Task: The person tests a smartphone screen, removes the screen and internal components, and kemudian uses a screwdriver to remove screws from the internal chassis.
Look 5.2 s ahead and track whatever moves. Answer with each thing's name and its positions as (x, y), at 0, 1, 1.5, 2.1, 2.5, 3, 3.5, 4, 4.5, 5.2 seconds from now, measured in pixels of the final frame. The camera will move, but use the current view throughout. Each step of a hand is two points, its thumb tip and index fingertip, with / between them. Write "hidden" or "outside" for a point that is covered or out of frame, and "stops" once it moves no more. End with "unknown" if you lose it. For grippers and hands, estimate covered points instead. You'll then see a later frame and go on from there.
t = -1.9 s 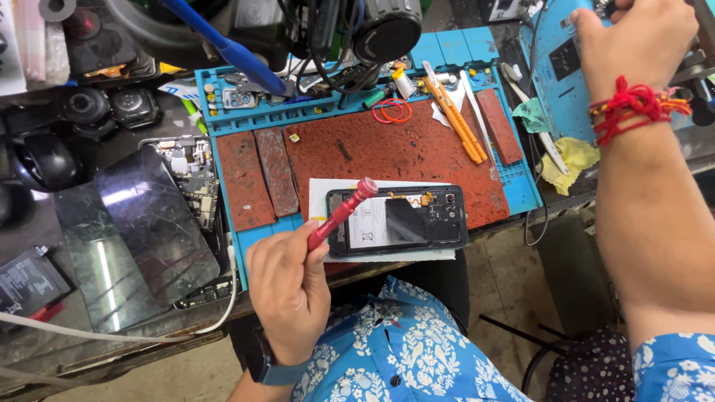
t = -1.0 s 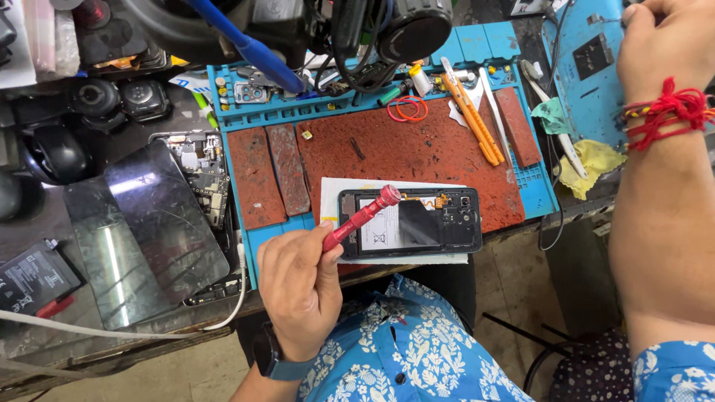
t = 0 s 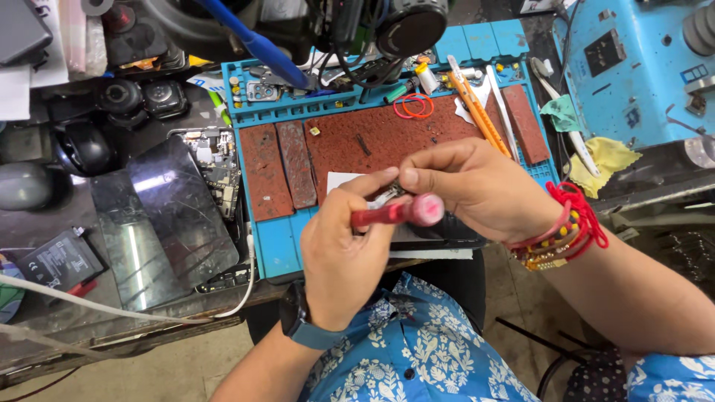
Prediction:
red precision screwdriver: (389, 213) (308, 170) (306, 179) (526, 225) (505, 142) (494, 141) (510, 219) (522, 259) (526, 266) (540, 222)
black smartphone with open back: (430, 232) (430, 232) (430, 232) (430, 232) (430, 232) (430, 232) (430, 232) (430, 232) (430, 232) (412, 215)
small magnet covered in screws: (394, 190) (320, 177) (283, 170) stops
left hand: (396, 204)/(367, 210) (288, 183)/(281, 186) (290, 186)/(274, 195) (441, 279)/(429, 245) (401, 280)/(394, 266) (395, 284)/(390, 270) (412, 259)/(400, 237) (425, 273)/(421, 255) (419, 277)/(423, 259) (434, 267)/(431, 233)
right hand: (416, 173)/(398, 180) (446, 132)/(431, 121) (514, 151)/(512, 132) (509, 244)/(504, 223) (488, 147)/(498, 131) (477, 147)/(483, 133) (501, 223)/(507, 207) (505, 267)/(508, 249) (507, 271)/(512, 254) (513, 230)/(527, 204)

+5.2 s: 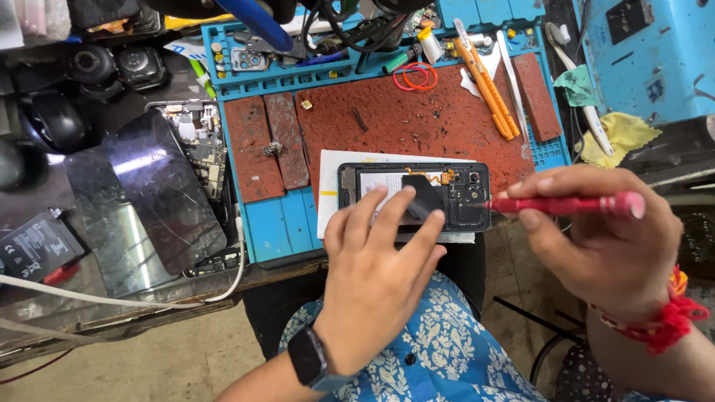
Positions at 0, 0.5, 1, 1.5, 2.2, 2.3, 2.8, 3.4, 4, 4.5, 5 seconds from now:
red precision screwdriver: (559, 205) (525, 225) (517, 237) (505, 236) (517, 232) (534, 226) (563, 236) (575, 211) (498, 117) (488, 121) (563, 180)
left hand: (437, 253)/(435, 217) (442, 246)/(435, 206) (441, 248)/(435, 206) (439, 248)/(434, 207) (440, 248)/(436, 208) (441, 247)/(436, 207) (454, 239)/(441, 205) (457, 240)/(443, 206) (456, 246)/(441, 206) (458, 248)/(440, 206) (459, 242)/(439, 205)
right hand: (527, 213)/(545, 185) (503, 233)/(512, 210) (502, 247)/(502, 227) (489, 257)/(496, 232) (505, 249)/(501, 213) (522, 241)/(542, 186) (554, 235)/(623, 173) (566, 212)/(654, 148) (481, 126)/(543, 64) (473, 129)/(525, 72) (549, 184)/(618, 132)

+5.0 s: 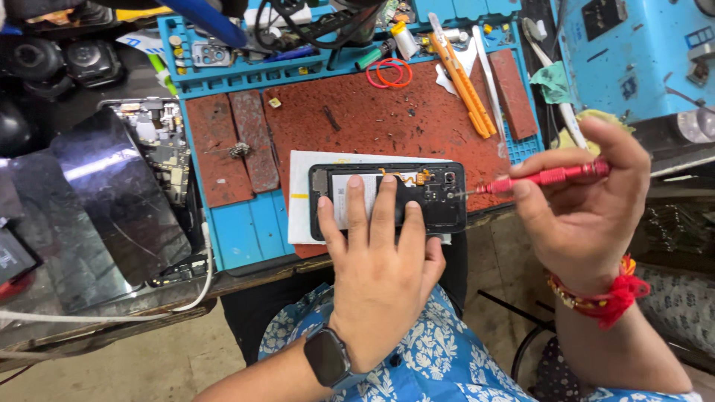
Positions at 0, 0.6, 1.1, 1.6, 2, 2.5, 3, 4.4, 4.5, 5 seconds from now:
red precision screwdriver: (536, 180) (533, 221) (532, 234) (544, 205) (534, 164) (505, 156) (471, 158) (493, 155) (500, 155) (492, 155)
left hand: (434, 245)/(413, 208) (441, 250)/(439, 230) (438, 250)/(436, 236) (443, 248)/(429, 213) (442, 247)/(427, 214) stops
right hand: (523, 184)/(588, 130) (519, 228)/(595, 169) (511, 240)/(588, 188) (525, 209)/(594, 168) (515, 167)/(570, 114) (493, 163)/(520, 109) (475, 174)/(498, 153) (487, 177)/(480, 137) (486, 168)/(485, 135) (485, 172)/(480, 131)

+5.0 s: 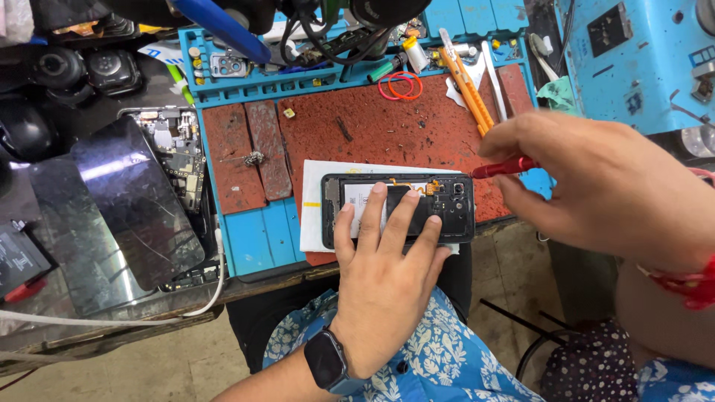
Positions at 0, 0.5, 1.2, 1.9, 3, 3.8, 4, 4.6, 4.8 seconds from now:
red precision screwdriver: (505, 168) (504, 160) (503, 169) (512, 172) (493, 156) (437, 153) (452, 155) (487, 222) (485, 227)
right hand: (498, 184)/(494, 144) (485, 182)/(499, 148) (497, 188)/(505, 168) (507, 187)/(506, 165) (484, 169)/(493, 113) (460, 170)/(452, 131) (466, 174)/(464, 130) (472, 225)/(490, 195) (470, 235)/(485, 204)

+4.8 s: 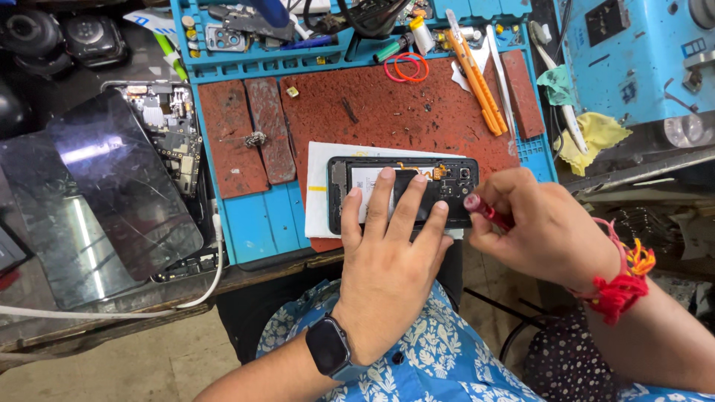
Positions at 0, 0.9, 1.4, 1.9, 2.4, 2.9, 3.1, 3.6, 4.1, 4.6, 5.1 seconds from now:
red precision screwdriver: (489, 213) (501, 228) (572, 233) (542, 229) (524, 218) (520, 217) (507, 212) (478, 215) (561, 134) (463, 88) (443, 91)
black smartphone with open back: (403, 194) (403, 192) (402, 192) (402, 193) (385, 187) stops
left hand: (447, 244)/(442, 209) (449, 243)/(442, 208) (446, 244)/(441, 209) (446, 241)/(440, 208) (423, 230)/(423, 197) (422, 232)/(423, 199) (421, 232)/(421, 199) (423, 232)/(423, 199) stops
right hand: (473, 221)/(492, 190) (486, 232)/(507, 206) (559, 234)/(570, 210) (544, 232)/(559, 221) (528, 222)/(542, 206) (520, 227)/(534, 201) (510, 238)/(518, 213) (499, 236)/(494, 216) (554, 127)/(588, 57) (445, 98)/(454, 82) (436, 101)/(431, 85)

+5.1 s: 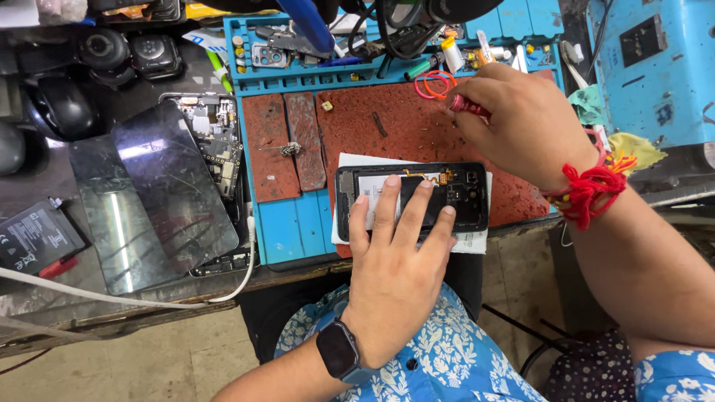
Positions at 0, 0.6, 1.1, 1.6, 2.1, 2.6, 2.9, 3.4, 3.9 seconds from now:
red precision screwdriver: (469, 107) (473, 100) (538, 198) (499, 217) (499, 232) (499, 235) (499, 232) (493, 239) (502, 232)
right hand: (462, 117)/(458, 101) (471, 110)/(481, 108) (512, 196)/(527, 197) (478, 213)/(481, 200) (493, 228)/(480, 205) (500, 231)/(481, 204) (496, 227)/(480, 201) (493, 235)/(476, 207) (497, 230)/(481, 201)

